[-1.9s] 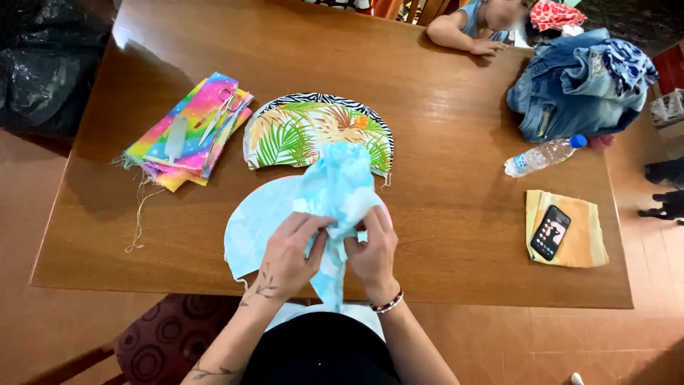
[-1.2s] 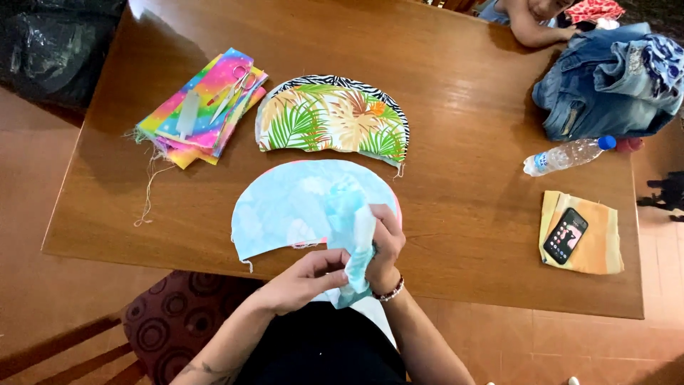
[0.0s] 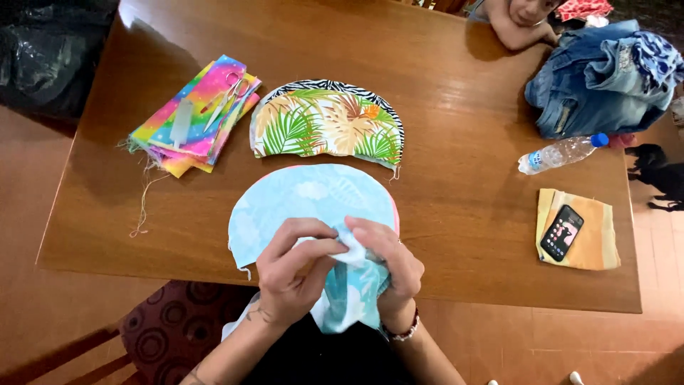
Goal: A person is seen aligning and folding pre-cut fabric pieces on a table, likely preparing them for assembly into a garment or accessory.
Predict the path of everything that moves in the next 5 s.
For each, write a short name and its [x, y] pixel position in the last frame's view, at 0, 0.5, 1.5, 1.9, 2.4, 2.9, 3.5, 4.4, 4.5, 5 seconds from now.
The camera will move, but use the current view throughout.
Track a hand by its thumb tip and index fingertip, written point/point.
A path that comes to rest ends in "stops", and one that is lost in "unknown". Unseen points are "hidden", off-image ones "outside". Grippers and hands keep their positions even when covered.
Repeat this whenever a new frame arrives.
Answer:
turquoise leaf-print fabric piece: [352, 280] [340, 292] [335, 301] [340, 296] [365, 291] [369, 291] [367, 301] [351, 300] [357, 308] [377, 318]
left hand: [334, 245]/[344, 246] [301, 246]/[315, 267] [302, 251]/[313, 273] [296, 260]/[309, 272] [359, 322]/[374, 322] [372, 315]/[379, 313] [361, 287]/[371, 269] [346, 283]/[357, 274] [350, 294]/[359, 289] [373, 313]/[385, 307]
right hand: [358, 250]/[356, 232] [349, 286]/[334, 262] [341, 318]/[349, 276] [339, 279]/[374, 257] [361, 252]/[381, 265] [379, 248]/[373, 266] [365, 254]/[360, 253] [348, 273]/[355, 261] [354, 272]/[359, 272] [371, 311]/[384, 293]

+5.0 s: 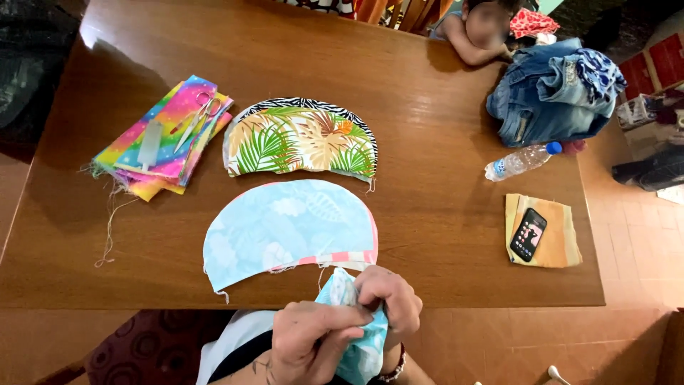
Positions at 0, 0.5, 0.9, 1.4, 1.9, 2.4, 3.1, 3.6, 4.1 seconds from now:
turquoise leaf-print fabric piece: [360, 334] [334, 322] [349, 320] [339, 315] [354, 314] [341, 321] [283, 254] [306, 250] [297, 229]
left hand: [356, 329]/[367, 321] [322, 292]/[333, 297] [334, 303]/[345, 302] [321, 300]/[331, 298] [343, 302]/[355, 290] [335, 281]/[337, 278] [191, 183]/[195, 186] [210, 219]/[208, 225] [234, 228]/[224, 233]
right hand: [354, 327]/[366, 308] [325, 290]/[337, 286] [338, 292]/[356, 290] [329, 301]/[342, 280] [346, 307]/[347, 274] [333, 276]/[354, 278] [355, 275]/[328, 246] [392, 216]/[389, 217] [365, 221]/[363, 229]

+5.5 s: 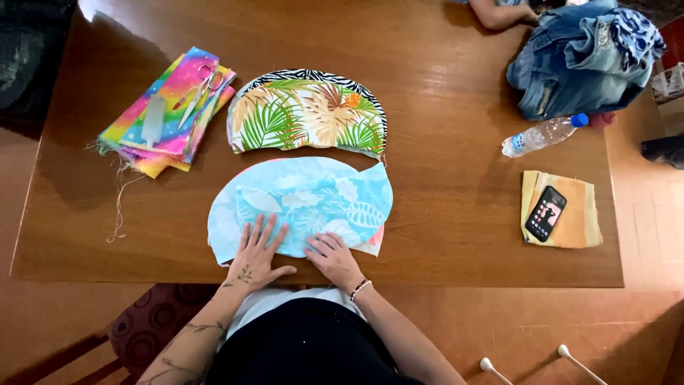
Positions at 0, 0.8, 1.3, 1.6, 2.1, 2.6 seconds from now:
turquoise leaf-print fabric piece: [312, 212] [310, 206] [311, 209] [316, 199] [311, 199] [315, 188]
left hand: [299, 271]/[289, 226] [299, 228]/[275, 190] [247, 212]/[233, 192] [244, 201]/[236, 197] [233, 221]/[242, 212] [253, 199]/[253, 186]
right hand: [304, 257]/[303, 250] [330, 201]/[342, 176] [378, 189]/[392, 176] [381, 188]/[388, 185] [396, 211]/[394, 202] [385, 195]/[385, 199]

